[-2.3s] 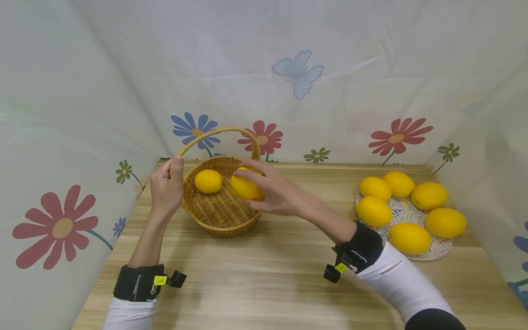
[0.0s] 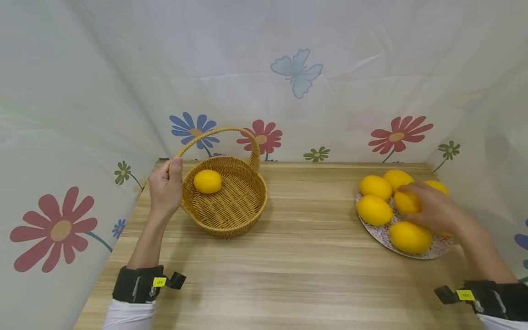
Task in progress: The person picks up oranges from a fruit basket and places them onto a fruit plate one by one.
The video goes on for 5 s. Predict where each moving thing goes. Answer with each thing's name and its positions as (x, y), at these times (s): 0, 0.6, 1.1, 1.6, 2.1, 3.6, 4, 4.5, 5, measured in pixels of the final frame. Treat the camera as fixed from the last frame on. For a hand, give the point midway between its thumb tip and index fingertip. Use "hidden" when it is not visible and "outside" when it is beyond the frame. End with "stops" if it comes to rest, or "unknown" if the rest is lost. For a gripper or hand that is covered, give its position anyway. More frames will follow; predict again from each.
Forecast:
right hand: (401, 202) (398, 204) (396, 204) (397, 190) (379, 188) (238, 189) (225, 179) (211, 175) (203, 183)

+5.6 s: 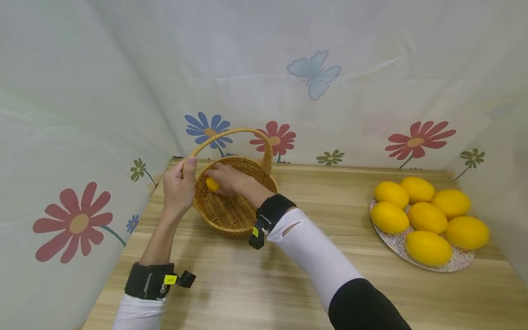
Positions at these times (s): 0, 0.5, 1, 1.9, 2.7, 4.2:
yellow-orange citrus fruit: (219, 182) (220, 184) (223, 180) (286, 193) (362, 222) (405, 244)
right hand: (215, 182) (218, 185) (222, 181) (284, 196) (355, 225) (396, 247)

